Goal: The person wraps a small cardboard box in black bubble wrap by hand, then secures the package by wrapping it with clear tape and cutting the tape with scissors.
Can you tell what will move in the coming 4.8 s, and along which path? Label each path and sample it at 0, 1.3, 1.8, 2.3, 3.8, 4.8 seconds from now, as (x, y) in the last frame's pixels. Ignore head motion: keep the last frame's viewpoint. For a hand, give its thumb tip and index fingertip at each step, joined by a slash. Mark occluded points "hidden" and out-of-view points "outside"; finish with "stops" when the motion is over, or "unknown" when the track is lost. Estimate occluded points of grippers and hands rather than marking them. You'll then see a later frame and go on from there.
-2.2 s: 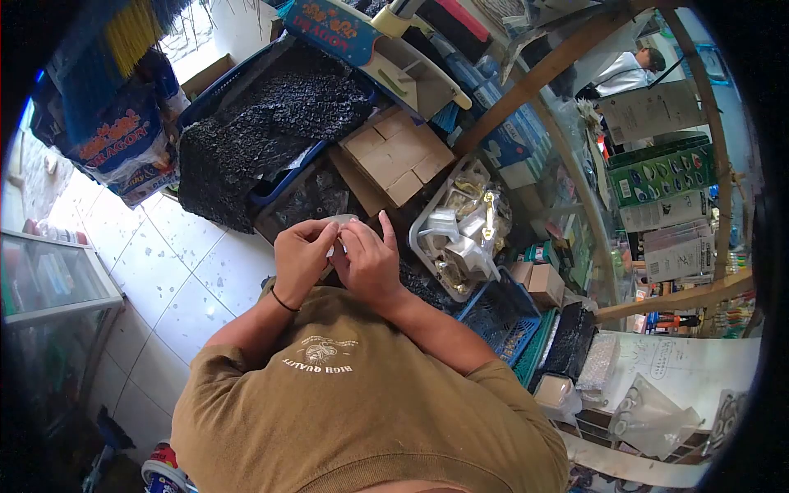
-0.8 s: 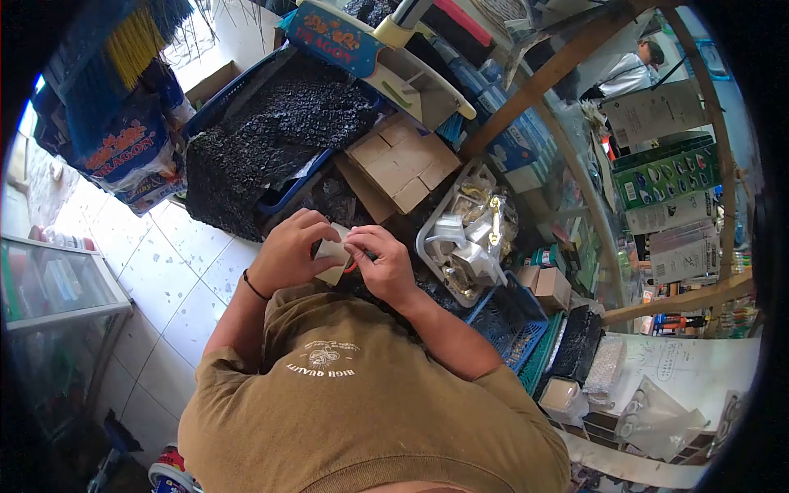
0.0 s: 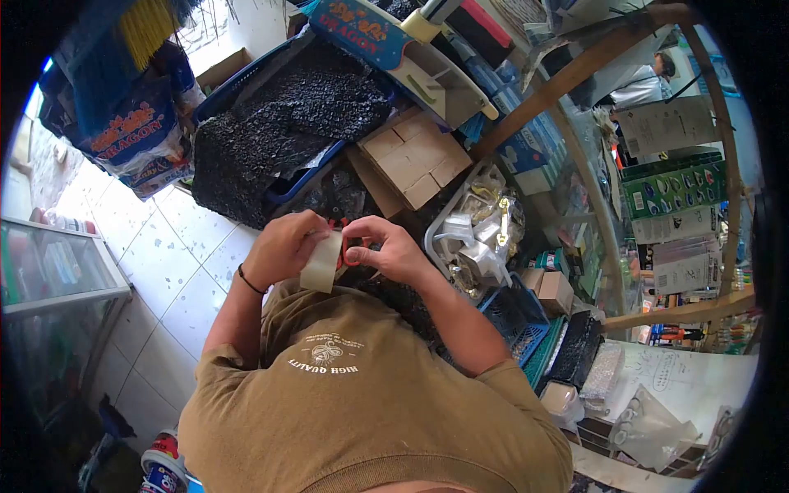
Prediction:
roll of clear tape: (322, 261) (364, 313) (381, 314) (384, 317) (389, 321) (398, 324)
orange-handled scissors: (345, 250) (412, 224) (448, 245) (461, 252) (479, 314) (481, 324)
left hand: (324, 237)/(322, 232) (363, 271)/(366, 269) (384, 274)/(384, 269) (397, 285)/(396, 274) (416, 269)/(412, 267) (427, 264)/(422, 266)
right hand: (348, 248)/(348, 236) (388, 244)/(389, 249) (401, 266)/(426, 272) (407, 269)/(436, 276) (475, 346)/(495, 324) (469, 356)/(488, 332)

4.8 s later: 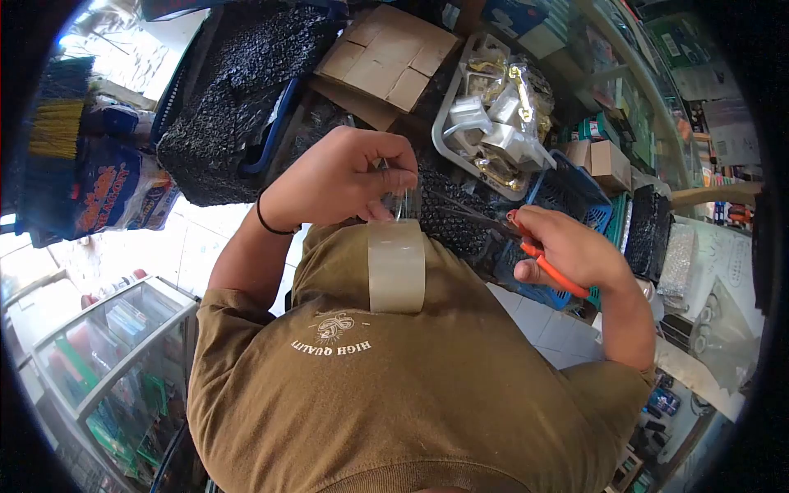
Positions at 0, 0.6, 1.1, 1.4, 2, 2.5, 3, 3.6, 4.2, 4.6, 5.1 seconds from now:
orange-handled scissors: (515, 234) (522, 215) (513, 215) (500, 213) (494, 214) (494, 213) stops
left hand: (411, 180)/(408, 184) (412, 176)/(404, 183) (423, 177)/(413, 185) (427, 180)/(418, 186) stops
right hand: (505, 283)/(530, 240) (518, 267)/(545, 223) (504, 263)/(533, 222) (490, 261)/(523, 220) (480, 260)/(517, 220) (479, 262)/(514, 219) (485, 260)/(516, 212) (478, 259)/(519, 218) (483, 262)/(513, 213) (482, 263)/(510, 209) (484, 259)/(512, 204)

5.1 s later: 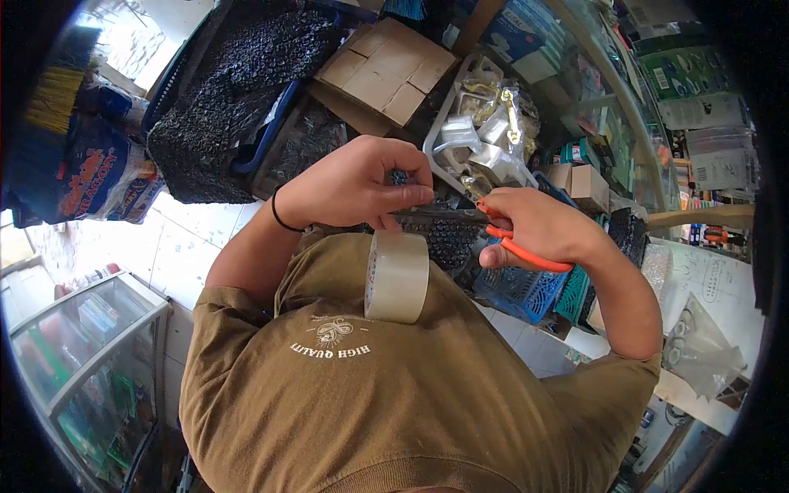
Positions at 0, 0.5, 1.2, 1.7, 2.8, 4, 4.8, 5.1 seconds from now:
roll of clear tape: (397, 277) (396, 278) (393, 277) (391, 273) (354, 274) (370, 266) (374, 270) (380, 259)
orange-handled scissors: (486, 222) (488, 220) (492, 211) (486, 221) (328, 165) (337, 181) stops
cut strip of clear tape: hidden (417, 205) (415, 189) (406, 159) hidden hidden hidden hidden
left hand: (430, 198)/(419, 198) (428, 195)/(421, 196) (428, 174)/(422, 182) (409, 141)/(406, 175) (281, 160)/(324, 183) (261, 187)/(339, 197) (241, 224)/(340, 235) (248, 200)/(344, 215)
right hand: (475, 270)/(501, 221) (472, 265)/(510, 228) (477, 256)/(521, 214) (475, 272)/(499, 212) (314, 174)/(328, 183) (417, 234)/(400, 255) (379, 301)/(382, 289) (384, 297)/(387, 280)

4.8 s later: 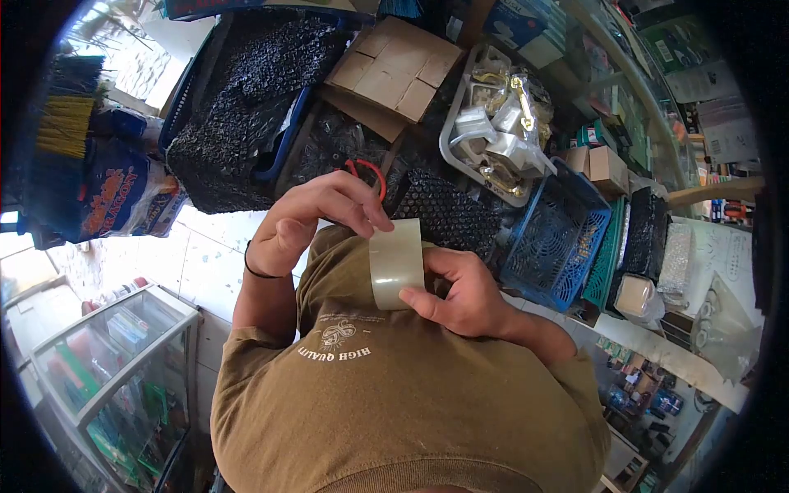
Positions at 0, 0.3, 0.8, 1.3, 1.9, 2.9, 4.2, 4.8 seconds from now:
roll of clear tape: (397, 264) (403, 253) (398, 234) (352, 174) stops
black bubble wrap package: (446, 212) (446, 212) (446, 212) (446, 212) (446, 212) (457, 221) (473, 227) (466, 224)
cut strip of clear tape: hidden hidden hidden hidden (374, 223) (511, 241) (477, 250) (470, 232)
left hand: (264, 227)/(361, 232) (270, 205)/(364, 212) (267, 221)/(336, 200) (246, 247)/(258, 233) (376, 301)/(284, 202) (405, 275)/(418, 252) (437, 237)/(440, 231) (448, 210)/(447, 204)
right hand: (404, 294)/(406, 283) (408, 290)/(410, 274) (401, 276)/(413, 261) (356, 207)/(355, 197) (392, 204)/(378, 218) (519, 233)/(513, 231) (483, 239)/(479, 237) (474, 223)/(475, 219)

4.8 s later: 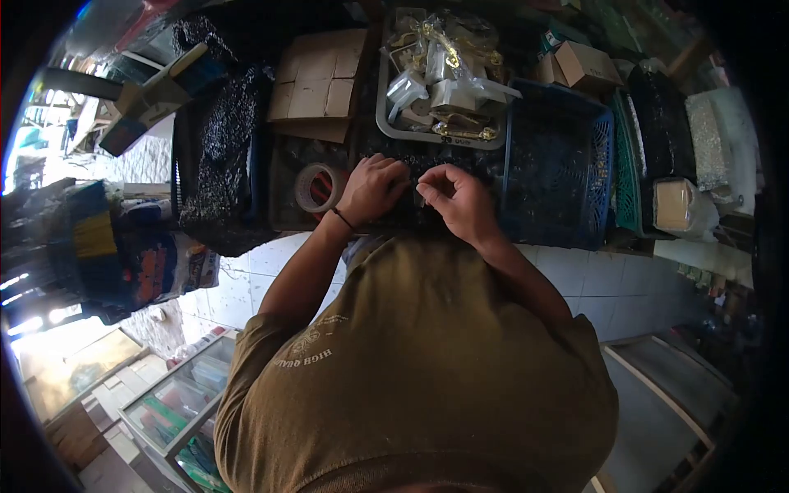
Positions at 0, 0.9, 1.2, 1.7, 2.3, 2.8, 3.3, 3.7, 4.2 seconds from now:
black bubble wrap package: (414, 191) (413, 192) (421, 211) (413, 217) (413, 218) (411, 222) (407, 218) stops
cut strip of clear tape: (420, 197) (429, 185) (446, 163) (418, 194) (424, 200) (415, 205) hidden hidden hidden
left hand: (405, 183)/(400, 178) (395, 218)/(398, 209) (397, 196)/(397, 188) (396, 194)/(390, 185) (399, 208)/(393, 198) stops
right hand: (420, 188)/(422, 183) (429, 167)/(429, 168) (453, 145)/(451, 146) (418, 186)/(421, 181) (427, 193)/(425, 188) (419, 203)/(421, 193) (421, 201)/(429, 186) (420, 208)/(416, 195) (424, 216)/(421, 196)

